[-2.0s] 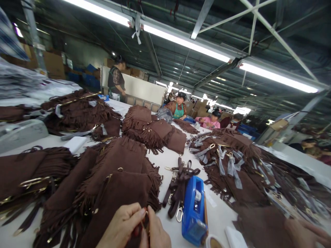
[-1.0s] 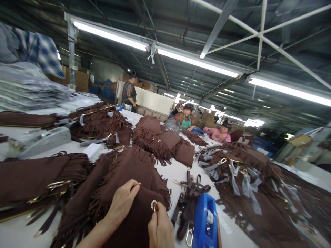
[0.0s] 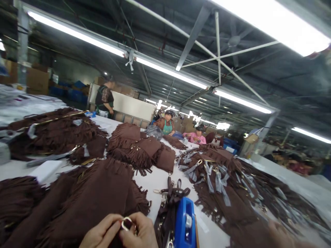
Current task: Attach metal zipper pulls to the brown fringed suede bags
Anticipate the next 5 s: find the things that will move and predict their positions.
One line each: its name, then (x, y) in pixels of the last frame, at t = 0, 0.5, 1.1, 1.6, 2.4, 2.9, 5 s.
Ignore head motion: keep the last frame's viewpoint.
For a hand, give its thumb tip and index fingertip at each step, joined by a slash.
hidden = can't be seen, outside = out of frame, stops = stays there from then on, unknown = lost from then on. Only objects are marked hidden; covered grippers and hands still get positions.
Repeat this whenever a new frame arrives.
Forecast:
brown fringed suede bag: (118, 241) outside (106, 209) (104, 209) (101, 206) (100, 206) (116, 207)
brown wrist strap with gold clasp: (127, 226) (144, 211) hidden hidden hidden hidden hidden
left hand: (121, 219)/(123, 226) outside/(121, 247) (91, 204)/(95, 197) (89, 209)/(91, 199) outside outside (106, 189)/(107, 185)
right hand: (126, 231)/(124, 229) (143, 200)/(143, 191) outside outside outside outside (198, 192)/(195, 191)

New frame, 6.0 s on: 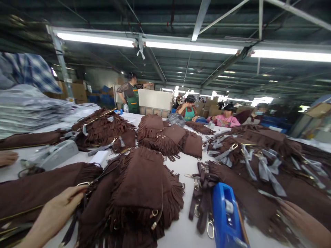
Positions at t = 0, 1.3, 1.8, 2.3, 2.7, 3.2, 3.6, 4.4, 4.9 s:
brown fringed suede bag: (142, 179) (144, 178) (135, 222) (154, 231) (143, 238) (141, 225) (134, 224) (125, 230) (125, 230)
brown wrist strap with gold clasp: hidden hidden hidden hidden hidden (203, 211) (202, 220) outside outside
right hand: (230, 203)/(217, 201) (211, 241)/(207, 235) (180, 218)/(193, 196) (184, 221)/(182, 214) (198, 236)/(195, 219) (201, 218)/(198, 211) (206, 210)/(202, 209) outside outside

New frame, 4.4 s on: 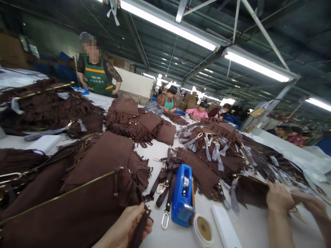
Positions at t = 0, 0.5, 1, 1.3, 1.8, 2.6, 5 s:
brown fringed suede bag: (67, 217) (67, 217) (67, 217) (67, 217) (70, 221) (74, 226) (118, 232)
brown wrist strap with gold clasp: (140, 229) (147, 233) (142, 235) (137, 232) (140, 215) (140, 190) hidden
left hand: (148, 202)/(148, 215) (151, 231)/(151, 228) (147, 211)/(141, 227) (142, 213)/(133, 228) (121, 173)/(119, 165) (131, 184)/(132, 189) (134, 232)/(141, 206)
right hand: (267, 179)/(261, 189) (151, 217)/(143, 221) (144, 229)/(136, 235) (139, 231)/(138, 218) (142, 218)/(137, 211) (142, 192)/(136, 191) (140, 223)/(137, 217)

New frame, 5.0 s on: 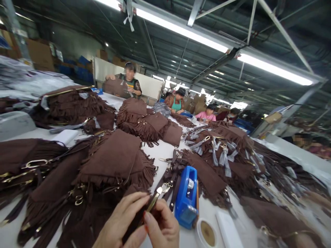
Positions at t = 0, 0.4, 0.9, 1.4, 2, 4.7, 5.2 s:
brown fringed suede bag: (127, 220) (128, 229) (116, 215) (113, 217) (109, 220) outside outside
left hand: (141, 223)/(149, 200) (152, 206)/(157, 204) (148, 210)/(155, 195) (150, 209)/(155, 195) (150, 206)/(154, 195) unknown
right hand: (147, 216)/(144, 210) (160, 208)/(157, 208) (161, 206)/(153, 204) (160, 202)/(154, 211) (158, 204)/(150, 207) unknown

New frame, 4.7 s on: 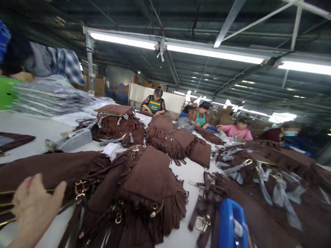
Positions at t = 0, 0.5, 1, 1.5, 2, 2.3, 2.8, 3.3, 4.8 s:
brown fringed suede bag: (147, 176) (151, 173) (158, 183) (160, 206) (154, 211) (157, 211) (161, 209) (158, 208) (157, 207)

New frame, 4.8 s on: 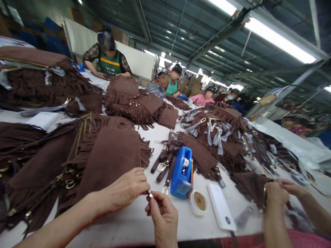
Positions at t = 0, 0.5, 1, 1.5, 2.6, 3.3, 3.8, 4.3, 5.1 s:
left hand: (148, 188)/(145, 195) (149, 185)/(142, 195) (146, 188)/(140, 198) (145, 189)/(141, 199) (141, 193)/(139, 206) (139, 201)/(139, 207) (140, 202)/(138, 210) (141, 201)/(139, 208) (137, 204)/(132, 217)
right hand: (151, 197)/(148, 195) (157, 194)/(153, 189) (158, 191)/(151, 197) (160, 195)/(156, 192) (150, 198)/(149, 202) (148, 203)/(146, 210) (149, 215)/(142, 221) (149, 214)/(146, 211) (145, 204)/(145, 212)

